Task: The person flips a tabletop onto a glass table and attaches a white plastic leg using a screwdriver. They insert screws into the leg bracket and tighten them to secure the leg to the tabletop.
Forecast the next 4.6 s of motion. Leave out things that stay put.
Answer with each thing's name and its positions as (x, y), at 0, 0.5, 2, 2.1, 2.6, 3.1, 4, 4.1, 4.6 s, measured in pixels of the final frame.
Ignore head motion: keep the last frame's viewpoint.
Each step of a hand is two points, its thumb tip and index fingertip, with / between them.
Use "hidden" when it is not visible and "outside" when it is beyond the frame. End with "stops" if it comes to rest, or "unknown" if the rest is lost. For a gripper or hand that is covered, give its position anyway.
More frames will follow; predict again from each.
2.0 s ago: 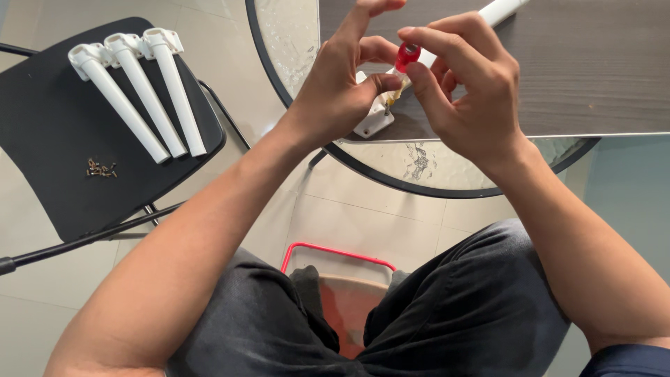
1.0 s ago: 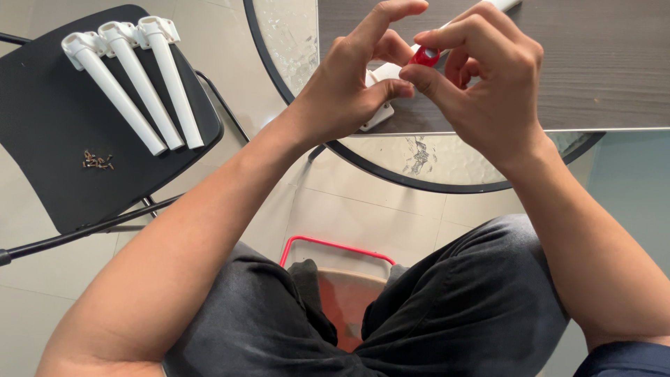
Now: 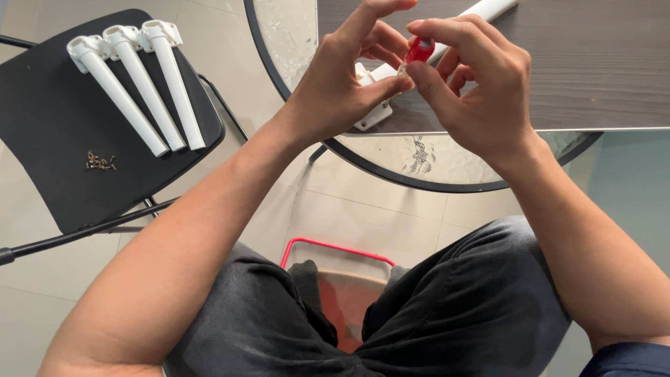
left hand: (419, 90)/(412, 11) (405, 83)/(412, 13) (404, 79)/outside (411, 80)/outside (414, 76)/outside (420, 75)/outside (418, 81)/outside (418, 80)/outside (414, 80)/outside

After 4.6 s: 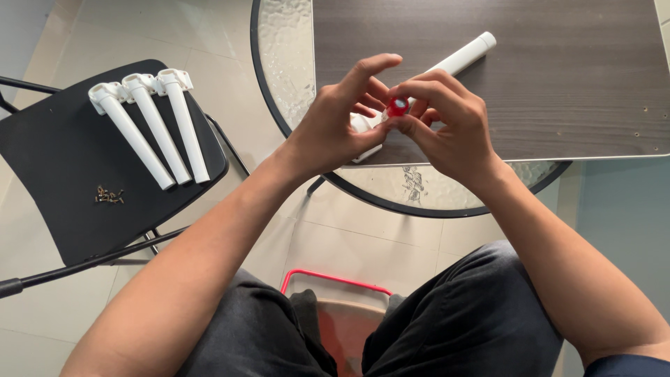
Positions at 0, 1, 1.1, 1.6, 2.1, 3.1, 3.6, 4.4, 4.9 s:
left hand: (395, 126)/(401, 61) (396, 126)/(404, 68) (395, 126)/(404, 67) (392, 124)/(400, 63) (390, 119)/(395, 59) (390, 117)/(383, 44) (391, 119)/(385, 45) (385, 116)/(384, 48) (395, 124)/(387, 52)
right hand: (387, 122)/(391, 93) (388, 124)/(392, 92) (387, 123)/(393, 93) (388, 120)/(391, 91) (380, 112)/(391, 85) (391, 104)/(387, 84) (388, 111)/(388, 89) (386, 113)/(392, 85) (377, 116)/(395, 93)

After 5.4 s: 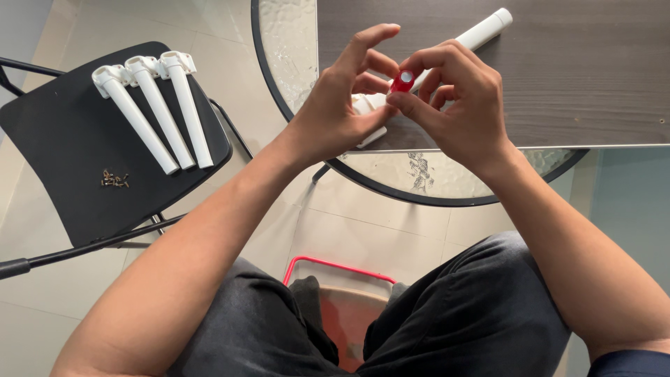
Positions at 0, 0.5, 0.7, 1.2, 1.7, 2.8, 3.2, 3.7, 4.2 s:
left hand: (400, 108)/(394, 31) (392, 99)/(398, 31) (403, 110)/(400, 32) (405, 104)/(394, 13) (407, 111)/(403, 33) (401, 108)/(401, 35) (411, 112)/(408, 38) (399, 106)/(405, 36) (400, 106)/(403, 37)

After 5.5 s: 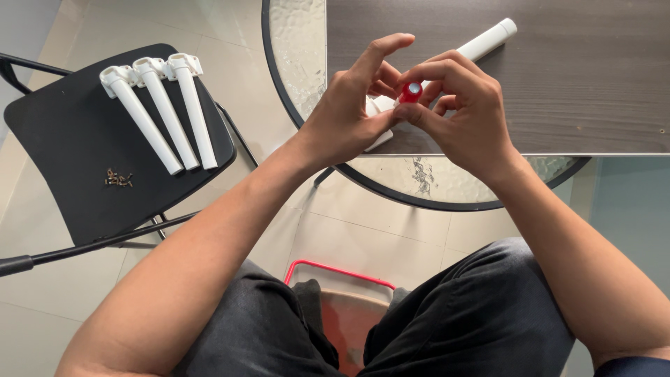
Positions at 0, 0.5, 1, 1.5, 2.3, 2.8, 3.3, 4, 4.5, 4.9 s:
red-handled screwdriver: (408, 96) (412, 95) (410, 91) (411, 90) (416, 86) (413, 93) (423, 87) (209, 162) (207, 179) (191, 183)
left hand: (415, 111)/(415, 38) (415, 114)/(416, 43) (412, 107)/(406, 32) (410, 105)/(409, 36) (416, 105)/(405, 25) (419, 111)/(415, 44) (405, 116)/(401, 59) (180, 181)/(174, 171) (173, 217)/(167, 211) (162, 193)/(143, 184)
right hand: (396, 106)/(405, 81) (397, 103)/(418, 80) (403, 99)/(405, 74) (400, 101)/(411, 69) (397, 97)/(407, 72) (403, 100)/(418, 75) (428, 91)/(449, 60) (193, 176)/(197, 157) (200, 189)/(203, 180) (185, 191)/(184, 180)

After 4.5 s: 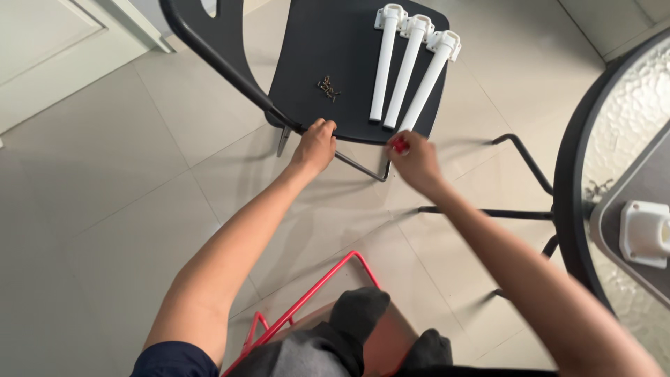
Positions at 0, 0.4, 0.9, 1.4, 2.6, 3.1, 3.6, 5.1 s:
red-handled screwdriver: (400, 148) (373, 131) (365, 130) (371, 125) (580, 160) outside outside outside
left hand: (333, 137)/(334, 128) (336, 107)/(332, 87) (333, 104)/(336, 97) (336, 99)/(331, 95) (543, 121)/(540, 118) outside outside (645, 283)/outside
right hand: (389, 149)/(395, 144) (365, 132)/(370, 122) (357, 132)/(363, 122) (363, 129)/(367, 119) (566, 158)/(582, 143) outside outside outside

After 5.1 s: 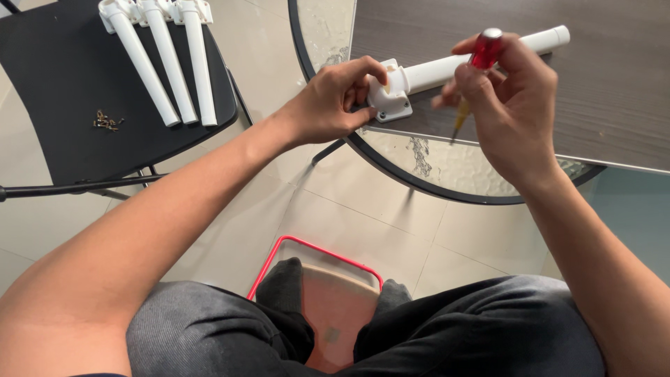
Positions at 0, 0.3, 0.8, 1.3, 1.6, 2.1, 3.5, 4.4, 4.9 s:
red-handled screwdriver: (474, 75) (450, 74) (424, 90) (414, 83) (410, 89) (405, 89) (406, 83) (411, 77) (419, 78)
left hand: (372, 115)/(382, 86) (380, 116)/(379, 88) (376, 120)/(378, 93) (377, 122)/(382, 92) (378, 125)/(384, 94) (378, 124)/(384, 96) (401, 106)/(401, 45) (414, 101)/(411, 37) (417, 100)/(411, 37)
right hand: (458, 70)/(452, 61) (441, 75)/(452, 56) (415, 95)/(424, 73) (403, 88)/(418, 42) (402, 91)/(418, 54) (412, 88)/(412, 57) (408, 79)/(416, 56) (414, 79)/(420, 54) (404, 82)/(428, 57)

